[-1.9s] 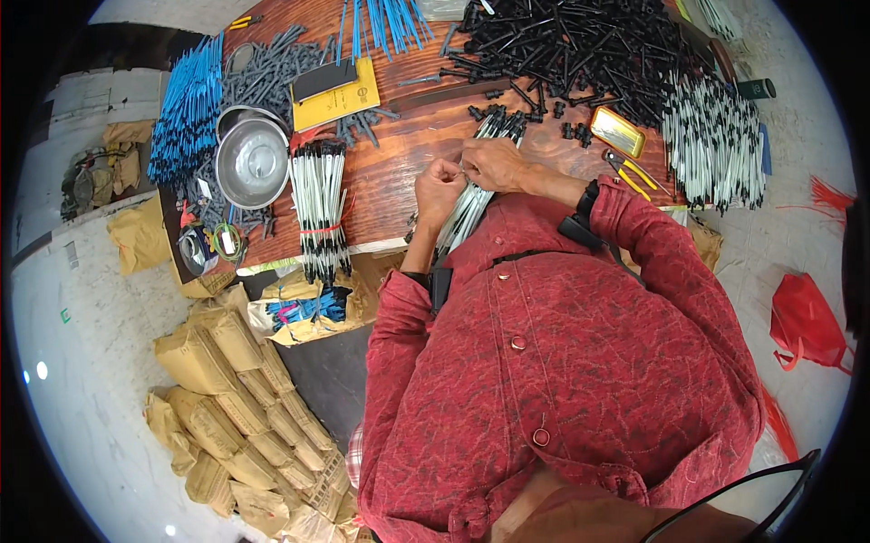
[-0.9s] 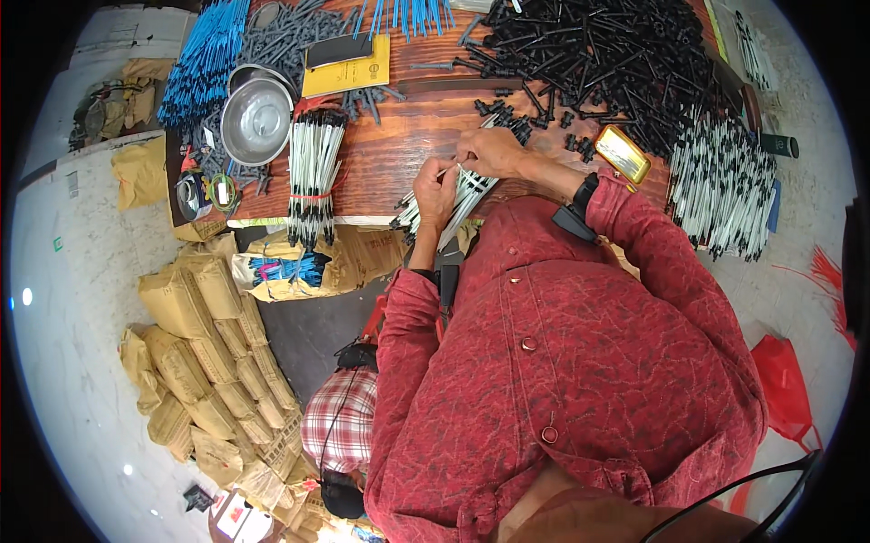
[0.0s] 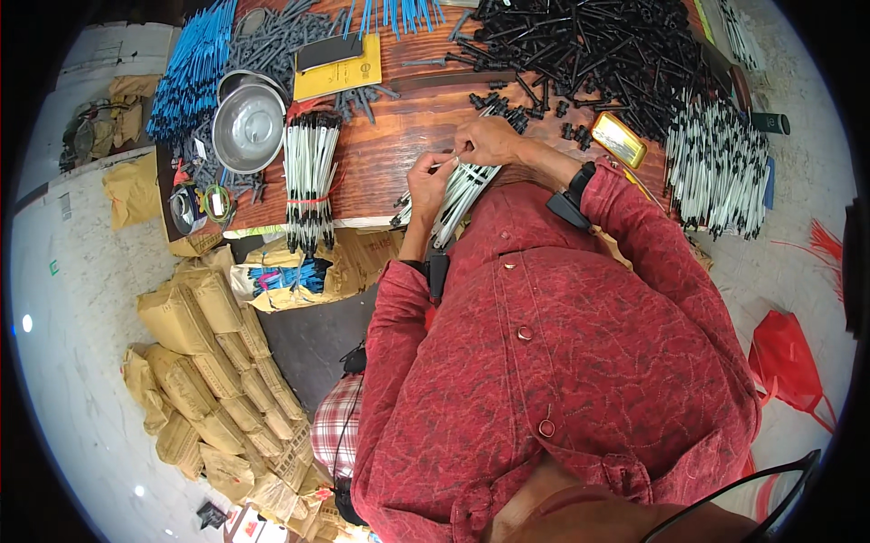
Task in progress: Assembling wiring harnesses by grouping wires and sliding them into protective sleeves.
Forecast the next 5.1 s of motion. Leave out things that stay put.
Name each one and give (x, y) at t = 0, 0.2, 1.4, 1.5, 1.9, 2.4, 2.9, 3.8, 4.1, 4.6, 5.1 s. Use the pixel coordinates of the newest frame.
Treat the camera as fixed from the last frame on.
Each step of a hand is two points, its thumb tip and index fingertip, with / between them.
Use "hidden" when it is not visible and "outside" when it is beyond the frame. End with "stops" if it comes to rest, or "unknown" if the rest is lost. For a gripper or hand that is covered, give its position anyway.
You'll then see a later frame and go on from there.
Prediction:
bundle of white black-tipped rods with pale tie: (464, 183) (463, 186) (454, 215) (434, 212) (389, 196) (409, 215) (430, 218) (431, 207) (433, 216) (432, 214) (426, 161)
left hand: (453, 163)/(450, 162) (456, 166)/(453, 165) (392, 226)/(406, 201) (336, 213)/(355, 189) (316, 189)/(345, 136) (342, 193)/(380, 147) (430, 178)/(422, 132) (436, 119)/(416, 80) (444, 117)/(420, 76) (420, 115)/(406, 87) (428, 191)/(386, 130)
right hand: (464, 159)/(466, 152) (467, 160)/(467, 156) (477, 192)/(441, 171) (467, 211)/(428, 163) (441, 240)/(415, 159) (449, 231)/(429, 152) (461, 203)/(431, 137) (391, 121)/(369, 92) (394, 125)/(373, 90) (398, 145)/(380, 99) (482, 172)/(465, 130)

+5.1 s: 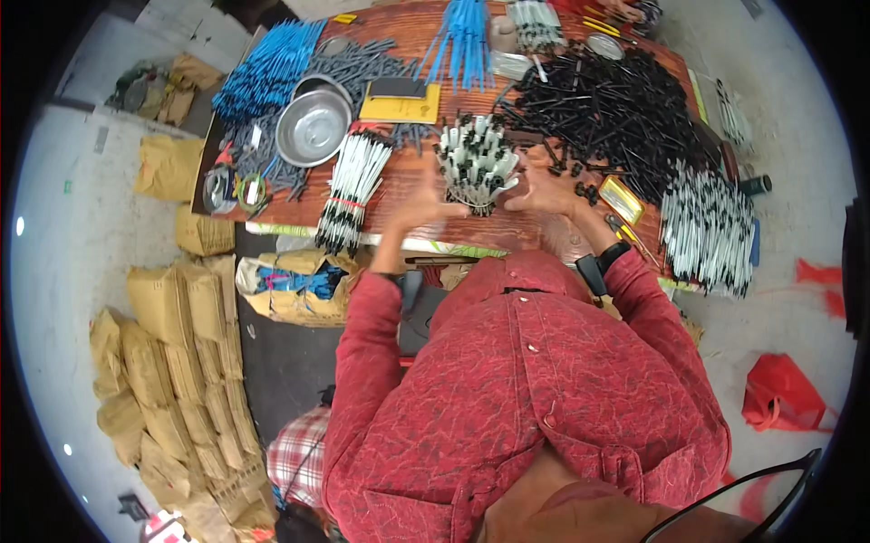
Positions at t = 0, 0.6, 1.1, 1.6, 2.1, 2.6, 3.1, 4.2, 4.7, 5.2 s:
bundle of white black-tipped rods with pale tie: (476, 163) (461, 167) (415, 209) (379, 202) (376, 201) (371, 196) stops
bundle of white black-tipped rods with red tie: (352, 190) (352, 190) (353, 188) (346, 186) (339, 181) stops
left hand: (465, 202)/(439, 149) (469, 214)/(441, 164) (363, 213)/(324, 193) (351, 213)/(330, 200) (354, 209)/(326, 183) (347, 217)/(335, 195) (480, 231)/(486, 215) (488, 234)/(490, 217) (495, 235)/(499, 222) (545, 299)/(550, 296)
right hand: (510, 197)/(501, 163) (476, 204)/(474, 173) (430, 215)/(429, 212) (394, 201)/(394, 196) (410, 210)/(411, 203) (538, 289)/(542, 293) (588, 312)/(586, 313) (552, 317)/(565, 330) (564, 311)/(565, 318) (667, 263)/(668, 263)

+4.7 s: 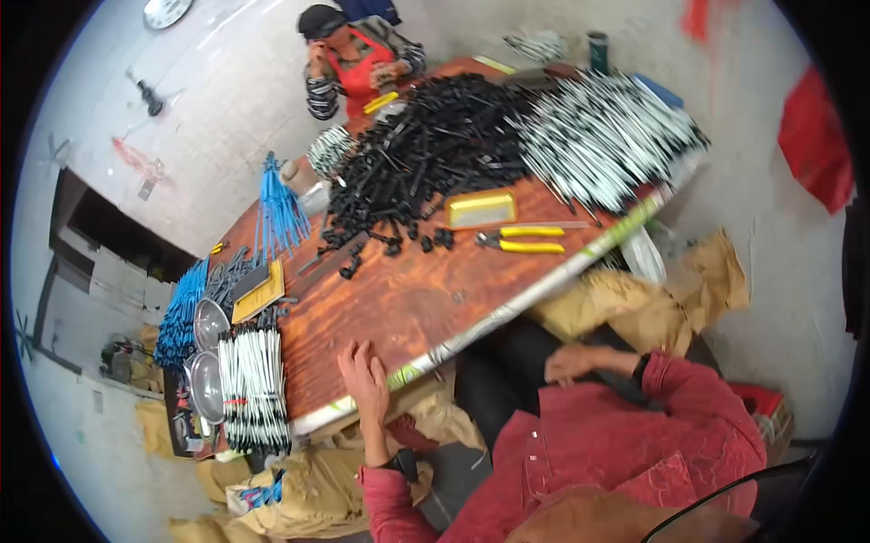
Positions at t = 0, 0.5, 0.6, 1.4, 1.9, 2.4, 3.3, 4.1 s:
left hand: (377, 362)/(371, 347) (484, 389)/(488, 381) (489, 394)/(493, 386) (524, 333)/(532, 328) (535, 309)/(541, 304) (490, 358)/(497, 351) unknown
right hand: (547, 379)/(560, 385) (590, 213)/(594, 213) (582, 214)/(589, 213) (603, 208)/(603, 201) (643, 169)/(650, 169) (637, 165)/(643, 170) (591, 349)/(586, 345) (623, 312)/(617, 313)

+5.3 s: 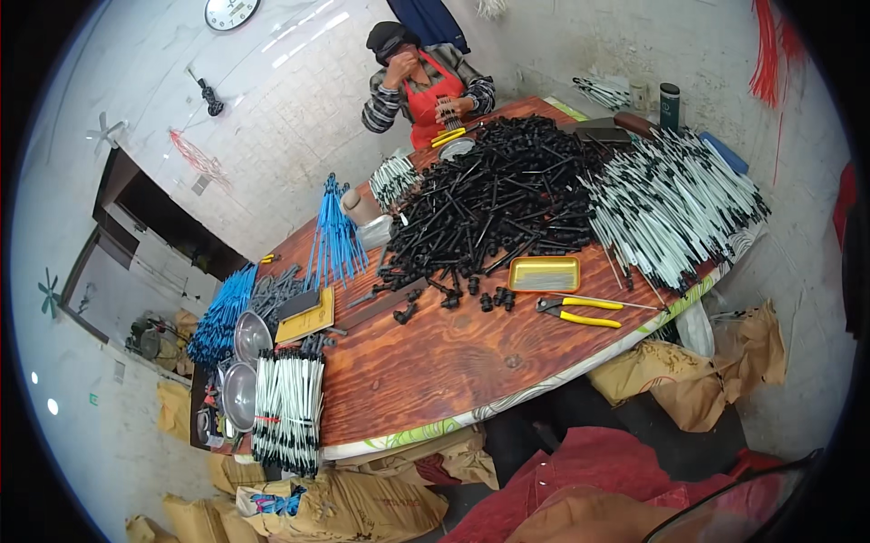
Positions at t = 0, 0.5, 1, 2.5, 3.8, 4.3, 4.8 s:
handful of loose white black-tipped rods: hidden hidden hidden (686, 159) (567, 322) (564, 333) (555, 312)
right hand: (680, 413)/(673, 417) (691, 462)/(683, 467) (673, 452)/(671, 466) (718, 212)/(717, 215) (628, 361)/(621, 363) (715, 222)/(717, 224) (690, 283)/(690, 284)

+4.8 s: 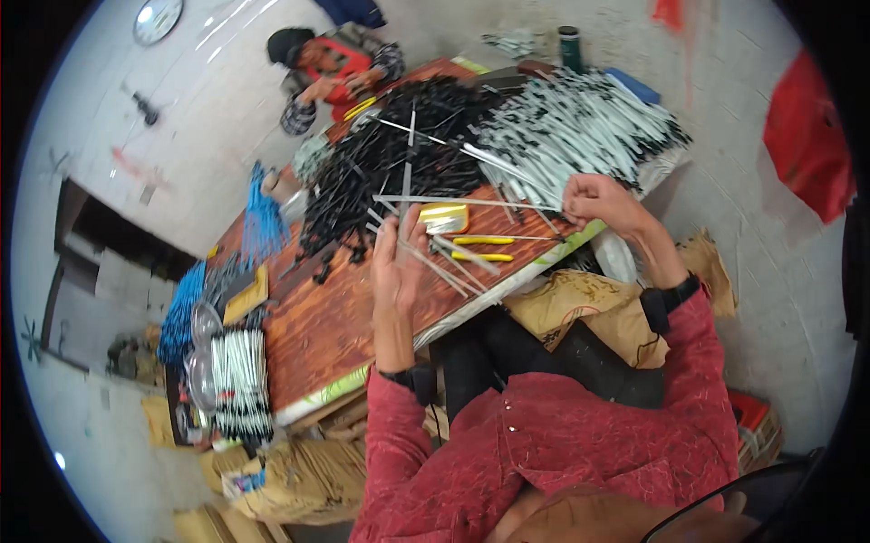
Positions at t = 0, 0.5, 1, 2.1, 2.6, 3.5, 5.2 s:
handful of loose white black-tipped rods: (432, 252) (440, 251) (449, 256) (440, 266) (440, 252) (444, 278) (404, 266)
left hand: (383, 224)/(393, 219) (382, 226)/(398, 225) (390, 225)/(397, 210) (373, 221)/(394, 228) (378, 216)/(402, 209) (383, 230)/(395, 233) (339, 241)/(348, 236)
right hand: (568, 207)/(571, 210) (547, 247)/(551, 251) (532, 285)/(533, 285) (608, 136)/(620, 140) (601, 131)/(607, 142) (608, 157)/(617, 174) (561, 249)/(565, 260)

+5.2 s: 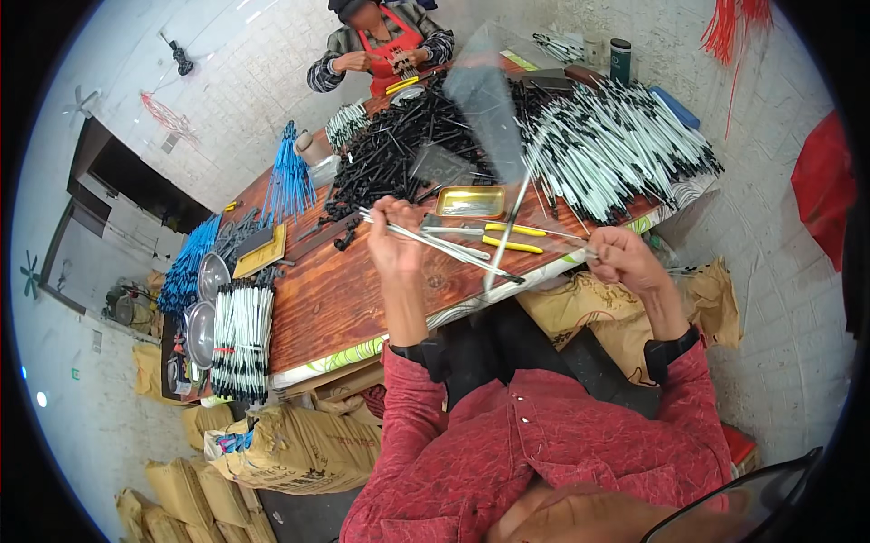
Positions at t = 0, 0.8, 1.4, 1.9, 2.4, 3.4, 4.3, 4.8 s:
handful of loose white black-tipped rods: (435, 242) (473, 221) (460, 252) (460, 267) (466, 269) (472, 269) (477, 276) (476, 282)
left hand: (372, 207)/(383, 203) (418, 191)/(421, 171) (412, 200)/(424, 200) (423, 203)/(437, 210) (426, 209)/(436, 208) (432, 211)/(437, 205) (439, 222)/(444, 217) (437, 225)/(441, 220)
right hand: (597, 248)/(598, 259) (550, 257)/(550, 263) (663, 195)/(665, 196) (667, 187)/(672, 190) (665, 186)/(676, 186) (616, 170)/(612, 174) (620, 165)/(632, 163) (592, 159)/(599, 160)

